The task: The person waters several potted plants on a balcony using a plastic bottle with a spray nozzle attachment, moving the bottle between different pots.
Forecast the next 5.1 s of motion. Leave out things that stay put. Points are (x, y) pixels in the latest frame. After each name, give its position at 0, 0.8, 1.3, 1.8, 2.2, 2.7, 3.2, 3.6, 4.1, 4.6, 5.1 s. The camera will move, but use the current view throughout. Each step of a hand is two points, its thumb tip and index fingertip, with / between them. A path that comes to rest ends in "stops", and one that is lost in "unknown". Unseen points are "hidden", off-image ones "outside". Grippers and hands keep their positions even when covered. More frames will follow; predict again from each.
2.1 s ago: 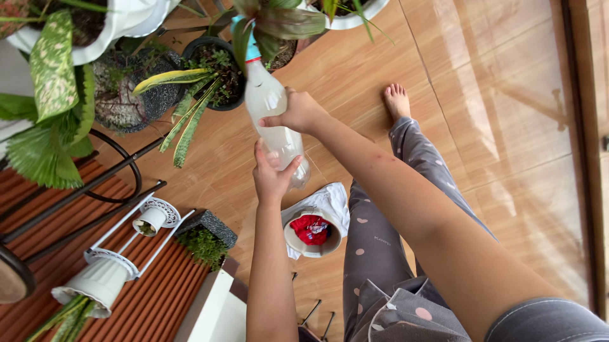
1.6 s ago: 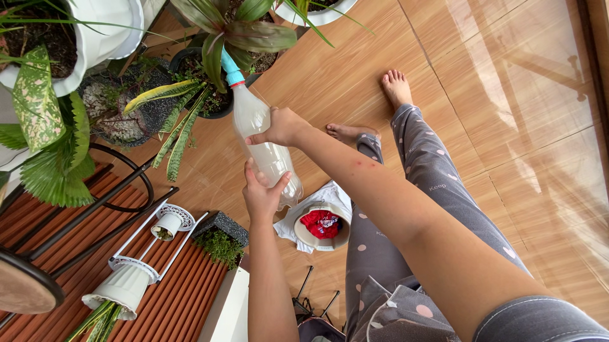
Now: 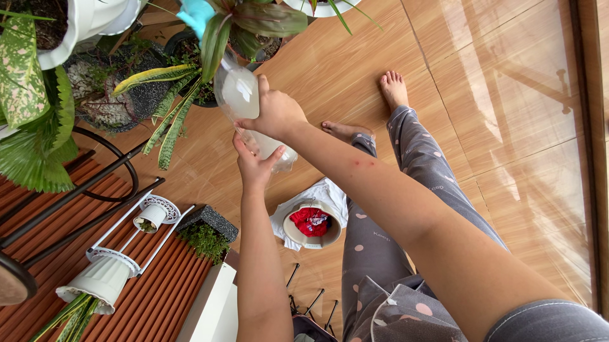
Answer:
clear plastic bottle with blue nozzle: (242, 100) (244, 123) (302, 75) (332, 49) (340, 33) (338, 12) (359, 60) (329, 76) (360, 60) (324, 32) (329, 75)
left hand: (283, 148)/(242, 126) (291, 154)/(243, 135) (325, 136)/(272, 101) (353, 126)/(297, 73) (364, 111)/(303, 61) (368, 98)/(299, 53) (382, 128)/(323, 83) (359, 141)/(295, 101) (378, 132)/(319, 85) (358, 115)/(294, 73) (362, 144)/(302, 109)
right hand: (238, 128)/(265, 74) (251, 161)/(271, 97) (305, 120)/(337, 50) (329, 66)/(357, 23) (337, 35)/(361, 11) (334, 16)/(356, 0) (359, 58)/(375, 42) (325, 76)/(349, 64) (355, 59)/(376, 45) (319, 45)/(349, 7) (326, 97)/(357, 45)

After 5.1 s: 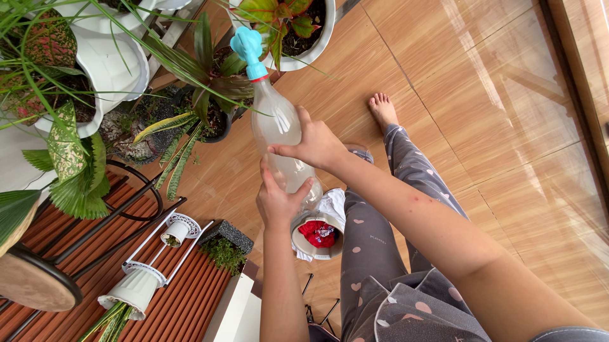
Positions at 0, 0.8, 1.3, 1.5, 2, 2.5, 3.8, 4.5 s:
clear plastic bottle with blue nozzle: (279, 130) (302, 136) (298, 108) (290, 94) (281, 89) (274, 87) (274, 100) (272, 108)
left hand: (312, 179)/(263, 155) (329, 183)/(283, 158) (325, 161)/(279, 133) (321, 151)/(271, 125) (314, 142)/(261, 117) (312, 143)/(258, 118) (315, 152)/(255, 131) (311, 152)/(251, 133)
right hand: (272, 151)/(301, 105) (295, 150)/(325, 116) (288, 125)/(322, 84) (281, 113)/(310, 72) (270, 99)/(304, 67) (265, 109)/(295, 59) (277, 135)/(297, 69) (276, 135)/(293, 77)

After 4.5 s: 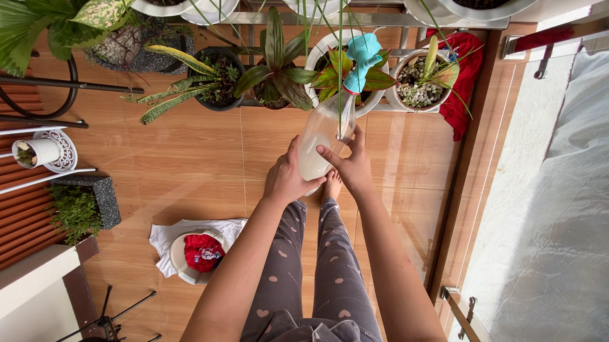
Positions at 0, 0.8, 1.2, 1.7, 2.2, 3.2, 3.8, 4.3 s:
clear plastic bottle with blue nozzle: (325, 131) (330, 124) (349, 127) (395, 127) (408, 121) (421, 118) (398, 128) (420, 121)
left hand: (325, 179)/(294, 133) (329, 175)/(297, 131) (335, 176)/(316, 128) (370, 172)/(367, 120) (384, 162)/(376, 112) (399, 161)/(391, 110) (379, 173)/(372, 124) (392, 171)/(390, 115)
right hand: (319, 150)/(352, 125) (321, 150)/(359, 121) (339, 150)/(371, 127) (396, 132)/(404, 131) (417, 117)/(407, 126) (430, 111)/(422, 123) (397, 126)/(409, 132) (408, 132)/(439, 127)

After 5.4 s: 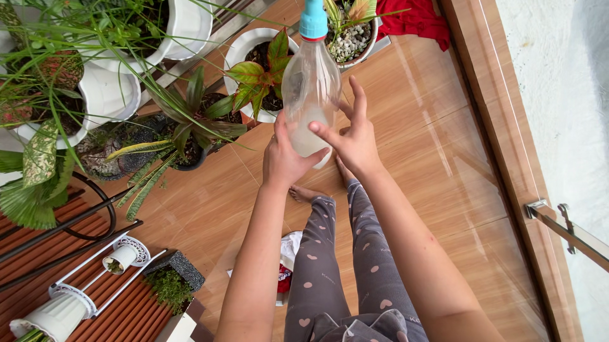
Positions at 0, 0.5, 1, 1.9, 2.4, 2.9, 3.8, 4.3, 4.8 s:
clear plastic bottle with blue nozzle: (311, 87) (312, 59) (277, 71) outside (42, 249) (109, 239) (69, 235) (66, 222) (69, 221)
left hand: (327, 151)/(280, 107) (332, 132)/(267, 82) (312, 190)/(220, 117) (33, 313)/(2, 304) (67, 269)/(43, 260) (118, 265)/(101, 253) (73, 250)/(70, 239) (57, 230)/(72, 224) (67, 232)/(83, 225)
right hand: (312, 127)/(357, 78) (375, 114)/(374, 103) (364, 120)/(362, 66) (5, 295)/(25, 270) (42, 261)/(58, 224) (113, 245)/(129, 218) (85, 225)/(99, 208) (81, 225)/(96, 214) (78, 228)/(100, 221)

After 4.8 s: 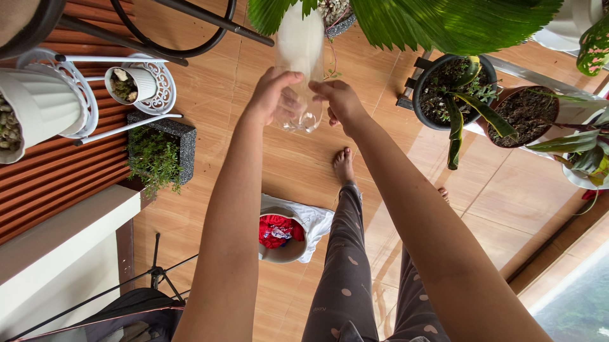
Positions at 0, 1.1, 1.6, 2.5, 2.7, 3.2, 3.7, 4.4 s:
clear plastic bottle with blue nozzle: (300, 57) (320, 47) (326, 36) (282, 77) (278, 64) (285, 53) (297, 73) (309, 83)
left hand: (300, 75)/(295, 73) (318, 92)/(291, 50) (328, 76)/(301, 40) (283, 98)/(280, 91) (279, 77)/(278, 76) (272, 32)/(279, 57) (306, 102)/(282, 83) (316, 125)/(283, 92)
right hand: (314, 84)/(318, 91) (338, 98)/(338, 96) (342, 87)/(344, 85) (328, 92)/(329, 90) (327, 92)/(327, 91) (327, 96)/(327, 94) (335, 101)/(334, 97) (333, 108)/(332, 103)

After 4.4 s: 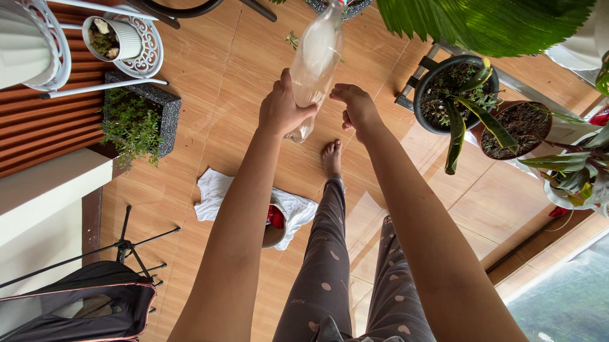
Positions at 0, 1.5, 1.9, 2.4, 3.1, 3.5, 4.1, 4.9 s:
clear plastic bottle with blue nozzle: (315, 63) (315, 54) (314, 58) (321, 55) (365, 3) (340, 36) (312, 55) (307, 68)
left hand: (316, 109)/(285, 68) (318, 102)/(295, 66) (318, 113)/(291, 72) (314, 109)/(287, 61) (368, 24)/outside (345, 88)/(306, 38) (309, 114)/(276, 67) (312, 128)/(270, 85)
right hand: (337, 93)/(336, 88) (337, 95)/(338, 87) (338, 106)/(341, 97) (340, 120)/(342, 112) (377, 116)/(374, 105) (368, 109)/(366, 98) (363, 106)/(363, 93) outside

